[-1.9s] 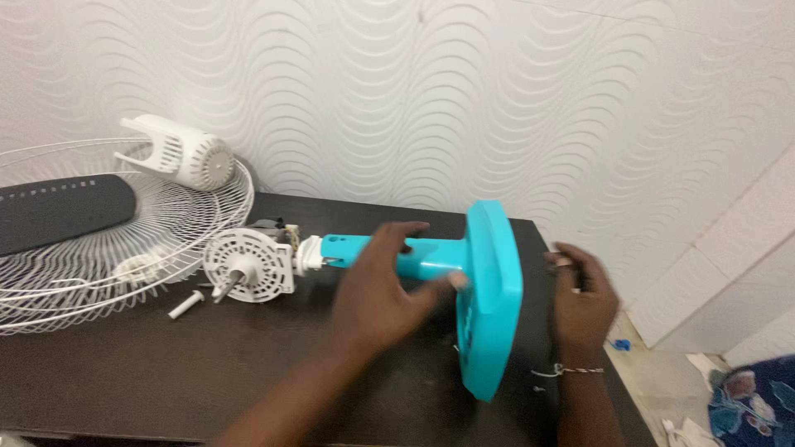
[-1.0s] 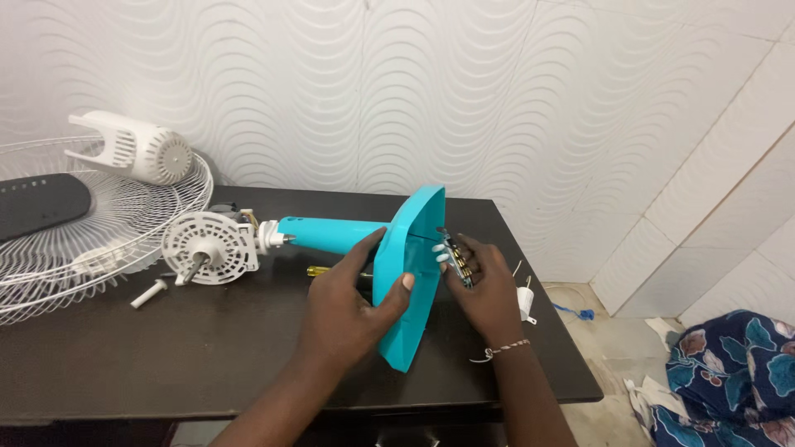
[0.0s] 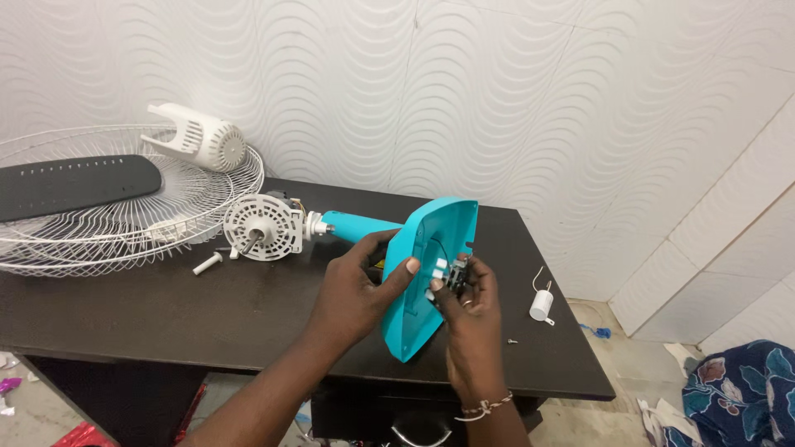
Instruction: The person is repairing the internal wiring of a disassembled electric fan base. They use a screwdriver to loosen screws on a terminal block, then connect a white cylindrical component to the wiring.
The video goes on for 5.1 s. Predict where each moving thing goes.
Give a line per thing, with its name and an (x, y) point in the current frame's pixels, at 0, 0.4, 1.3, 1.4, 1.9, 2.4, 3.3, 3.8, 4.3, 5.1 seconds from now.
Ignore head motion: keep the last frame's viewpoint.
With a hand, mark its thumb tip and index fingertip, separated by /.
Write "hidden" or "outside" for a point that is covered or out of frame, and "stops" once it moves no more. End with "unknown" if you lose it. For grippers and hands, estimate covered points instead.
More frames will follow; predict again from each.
turquoise fan base with stem and motor: (410, 255) (411, 252) (414, 249) (414, 249) (412, 250) (418, 249) (415, 248) (407, 244) (398, 246) (390, 250)
black push-button switch block: (452, 276) (433, 282) (431, 269) (432, 273) (423, 268) (427, 280) (404, 277) (393, 273) (386, 274) (376, 277)
left hand: (418, 262)/(401, 236) (420, 267)/(403, 250) (426, 298)/(405, 262) (426, 302)/(405, 264) (428, 282)/(399, 253) (417, 297)/(408, 247) (389, 285)/(392, 246) (389, 277)/(386, 248) (378, 285)/(370, 240) (374, 290)/(355, 245)
right hand: (435, 281)/(459, 257) (429, 273)/(443, 267) (418, 286)/(439, 268) (416, 287)/(441, 271) (432, 294)/(432, 270) (438, 301)/(436, 276) (407, 305)/(418, 272) (396, 303)/(406, 270) (397, 298)/(402, 272) (470, 310)/(463, 296)

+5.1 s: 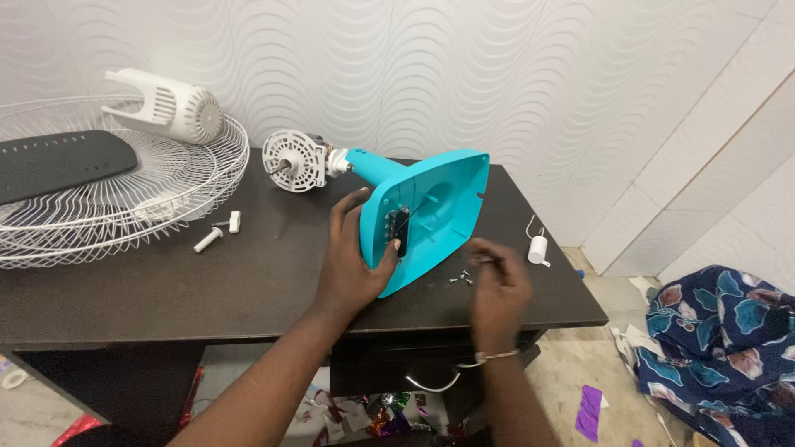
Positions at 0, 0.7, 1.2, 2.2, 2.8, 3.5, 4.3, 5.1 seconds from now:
turquoise fan base with stem and motor: (410, 205) (408, 201) (409, 199) (405, 199) (408, 196) stops
small metal screw: (466, 273) (461, 268) (458, 265) (498, 253) (455, 230) (412, 204) (403, 205) (401, 202)
left hand: (398, 244)/(376, 202) (394, 240)/(370, 202) (396, 242)/(374, 206) (396, 243)/(374, 210) (398, 239)/(378, 205) (398, 237)/(376, 206) (397, 235)/(376, 213) (374, 220)/(362, 179)
right hand: (483, 256)/(476, 243) (456, 276)/(454, 268) (457, 266)/(461, 260) (503, 255)/(508, 236) (459, 237)/(474, 218) (415, 207)/(437, 188) (405, 206)/(413, 196) (296, 256)/(289, 242)

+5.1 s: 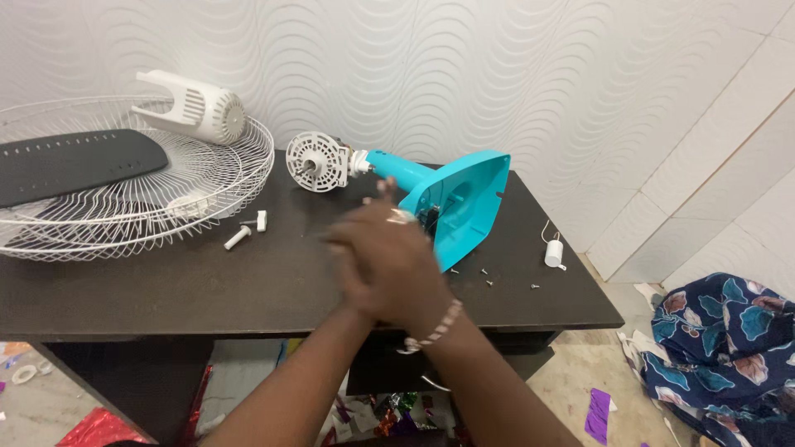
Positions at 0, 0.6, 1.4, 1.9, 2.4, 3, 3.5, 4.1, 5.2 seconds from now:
turquoise fan base with stem and motor: (437, 196) (430, 192) (434, 198) (461, 200) (442, 206) stops
yellow-handled screwdriver: hidden hidden hidden (357, 162) (511, 205) (504, 238) stops
left hand: (400, 223)/(392, 183) (425, 239)/(391, 180) (428, 240)/(408, 208) (435, 241)/(404, 203) (433, 242)/(401, 213) (438, 244)/(407, 220) stops
right hand: (341, 255)/(336, 241) (348, 258)/(360, 241) (330, 206)/(334, 196) (355, 175)/(372, 154) (562, 216)/(544, 209) (510, 243)/(508, 233) (505, 246)/(503, 237) (505, 243)/(501, 236) (507, 235)/(505, 232)

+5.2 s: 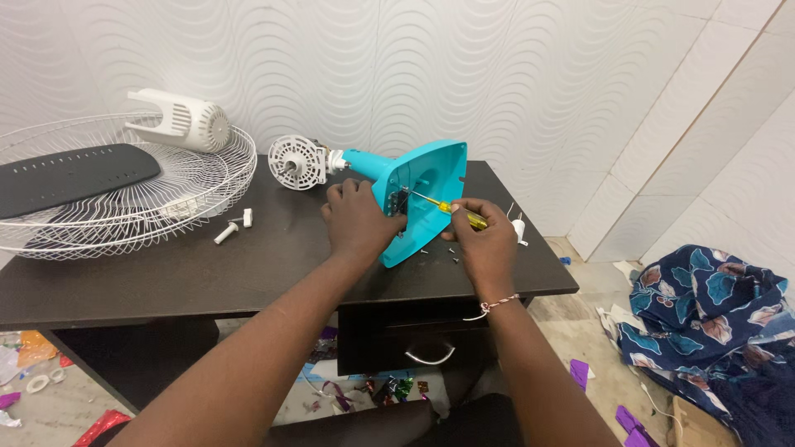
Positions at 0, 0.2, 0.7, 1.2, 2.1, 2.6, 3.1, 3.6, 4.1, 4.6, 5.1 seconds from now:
yellow-handled screwdriver: (450, 209) (449, 207) (447, 208) (447, 204) (448, 199) (444, 194) (446, 191) (445, 200) (443, 203) stops
left hand: (401, 223)/(372, 201) (403, 222)/(372, 201) (405, 222)/(368, 193) (403, 222)/(372, 189) (402, 220)/(378, 187) (402, 221)/(378, 185) (399, 220)/(382, 186) stops
right hand: (454, 206)/(455, 204) (454, 205)/(454, 203) (445, 206)/(459, 200) (450, 199)/(458, 210) (451, 201)/(463, 197) (449, 179)/(457, 200) (448, 183)/(459, 194) (446, 198)/(459, 197) (447, 194)/(445, 221) (441, 208)/(455, 201) (444, 203)/(445, 220)

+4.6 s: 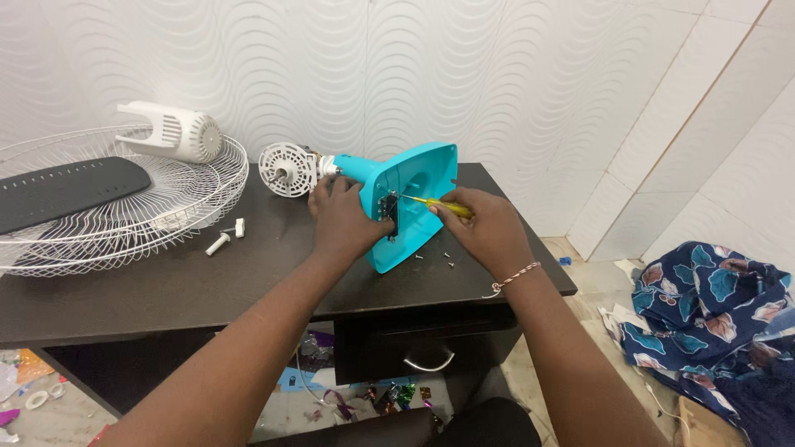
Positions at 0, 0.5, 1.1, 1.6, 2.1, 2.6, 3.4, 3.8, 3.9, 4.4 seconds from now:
yellow-handled screwdriver: (434, 205) (429, 207) (422, 208) (432, 209) (424, 207) (420, 201) (422, 200) (418, 194) (421, 202) (417, 196)
right hand: (432, 211)/(446, 202) (435, 206)/(437, 223) (425, 210)/(433, 217) (421, 212)/(433, 205) (421, 202)/(427, 221) (415, 206)/(424, 201) (414, 209)/(420, 199) (413, 193)/(422, 207) (410, 200)/(420, 199) (413, 196)/(418, 207)

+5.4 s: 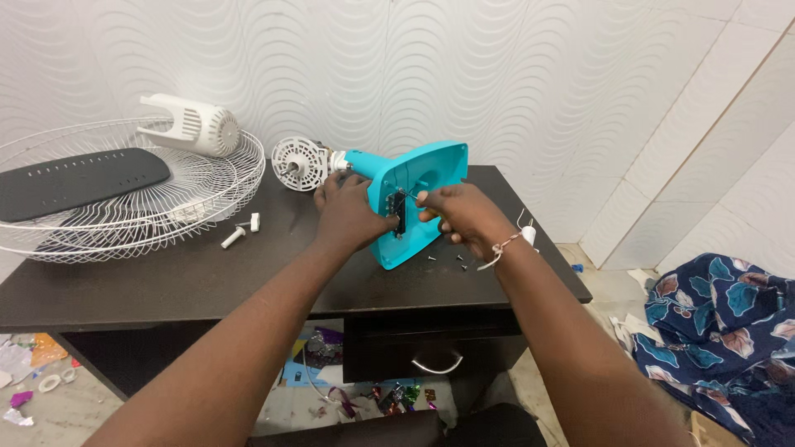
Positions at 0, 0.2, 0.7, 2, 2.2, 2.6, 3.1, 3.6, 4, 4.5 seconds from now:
black push-button switch block: (397, 211) (398, 211) (398, 212) (399, 194) (397, 195) (395, 199) stops
yellow-handled screwdriver: (427, 202) (424, 202) (435, 215) (467, 232) (466, 234) (458, 236) stops
small metal screw: (401, 190) (402, 189) (400, 190) (403, 172) (401, 173) (399, 177) stops
small metal screw: (463, 267) (463, 267) (463, 267) (463, 267) (463, 267) (463, 267) (460, 264) (460, 261) (411, 234) (399, 233)
left hand: (396, 226)/(384, 192) (397, 225)/(384, 193) (395, 225)/(383, 194) (398, 228)/(374, 204) (395, 236)/(377, 211) (390, 235)/(377, 212) (393, 233)/(375, 215) (392, 232)/(371, 222) (394, 233)/(366, 207) (391, 233)/(366, 202)
right hand: (417, 195)/(422, 208) (417, 206)/(430, 204) (419, 196)/(417, 213) (472, 240)/(475, 230) (471, 243)/(475, 233) (472, 250)/(471, 243) (461, 269)/(456, 260) (459, 264)/(457, 256) (407, 234)/(428, 209) (398, 229)/(417, 213)

